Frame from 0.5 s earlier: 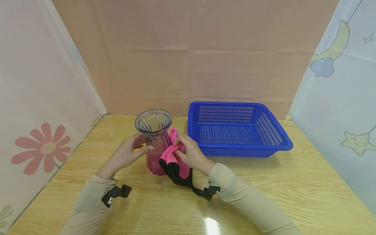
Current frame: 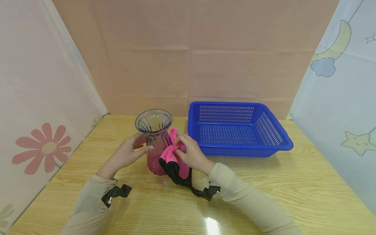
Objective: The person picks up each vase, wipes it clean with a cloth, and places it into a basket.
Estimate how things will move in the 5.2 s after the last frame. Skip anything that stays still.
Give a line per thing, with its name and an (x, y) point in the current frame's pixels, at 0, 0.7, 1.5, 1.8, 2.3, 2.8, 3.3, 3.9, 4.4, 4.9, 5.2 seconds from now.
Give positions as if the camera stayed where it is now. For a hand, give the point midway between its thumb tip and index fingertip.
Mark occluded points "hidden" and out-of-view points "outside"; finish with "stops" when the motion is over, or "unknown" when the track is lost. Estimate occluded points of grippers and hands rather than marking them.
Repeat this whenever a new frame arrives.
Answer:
pink and black cloth: (176, 163) (173, 159) (171, 152) (171, 148) (173, 143) (173, 143) (172, 145) (172, 148) (171, 152) (172, 157) (174, 159)
right hand: (177, 150) (175, 145) (174, 138) (175, 134) (178, 130) (178, 130) (178, 131) (175, 134) (173, 139) (174, 143) (175, 146)

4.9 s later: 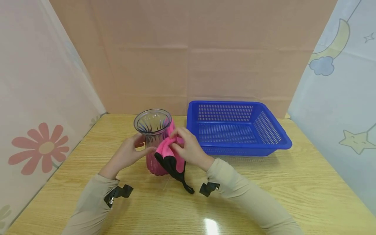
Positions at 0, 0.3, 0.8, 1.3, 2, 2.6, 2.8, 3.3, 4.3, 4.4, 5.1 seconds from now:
pink and black cloth: (171, 156) (173, 159) (174, 162) (176, 164) (174, 162) (171, 154) (171, 152) (172, 145) (169, 150) (169, 150) (169, 155)
right hand: (173, 143) (174, 145) (175, 148) (176, 150) (176, 149) (173, 140) (174, 137) (178, 131) (173, 136) (172, 137) (171, 141)

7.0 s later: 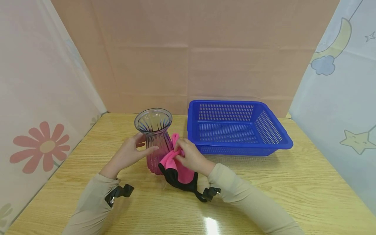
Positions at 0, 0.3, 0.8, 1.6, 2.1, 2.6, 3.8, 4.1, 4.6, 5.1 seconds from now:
pink and black cloth: (178, 168) (178, 168) (178, 168) (171, 155) (171, 147) (172, 143) (170, 151) (170, 154) (171, 157) (172, 160)
right hand: (177, 156) (177, 157) (177, 156) (174, 141) (176, 133) (179, 129) (172, 138) (173, 140) (174, 143) (175, 147)

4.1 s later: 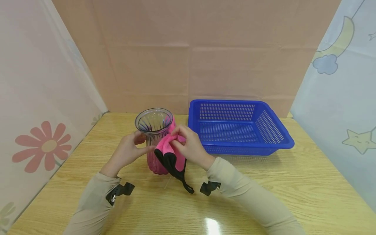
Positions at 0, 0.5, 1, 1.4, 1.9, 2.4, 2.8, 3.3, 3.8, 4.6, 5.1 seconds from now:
pink and black cloth: (171, 153) (172, 156) (173, 160) (175, 162) (175, 162) (173, 158) (172, 155) (171, 152) (171, 149) (170, 151) (171, 155)
right hand: (173, 140) (175, 143) (176, 147) (177, 149) (177, 148) (175, 145) (174, 141) (174, 138) (175, 136) (173, 139) (174, 143)

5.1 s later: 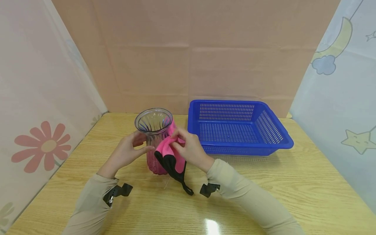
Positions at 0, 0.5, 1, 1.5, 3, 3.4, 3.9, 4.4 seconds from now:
pink and black cloth: (171, 155) (173, 160) (175, 162) (176, 163) (171, 153) (171, 149) (171, 145) (173, 143)
right hand: (174, 143) (175, 147) (177, 149) (177, 150) (174, 139) (175, 136) (178, 132) (179, 130)

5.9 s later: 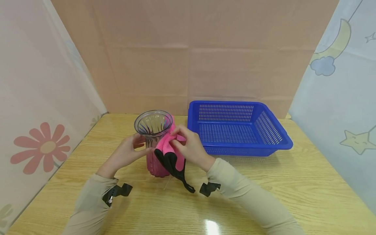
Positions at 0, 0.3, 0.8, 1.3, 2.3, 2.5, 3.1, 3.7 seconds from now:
pink and black cloth: (171, 153) (171, 156) (173, 159) (174, 162) (174, 162) (173, 160) (171, 151) (171, 146)
right hand: (173, 140) (173, 143) (174, 146) (175, 148) (175, 149) (174, 147) (175, 137) (177, 133)

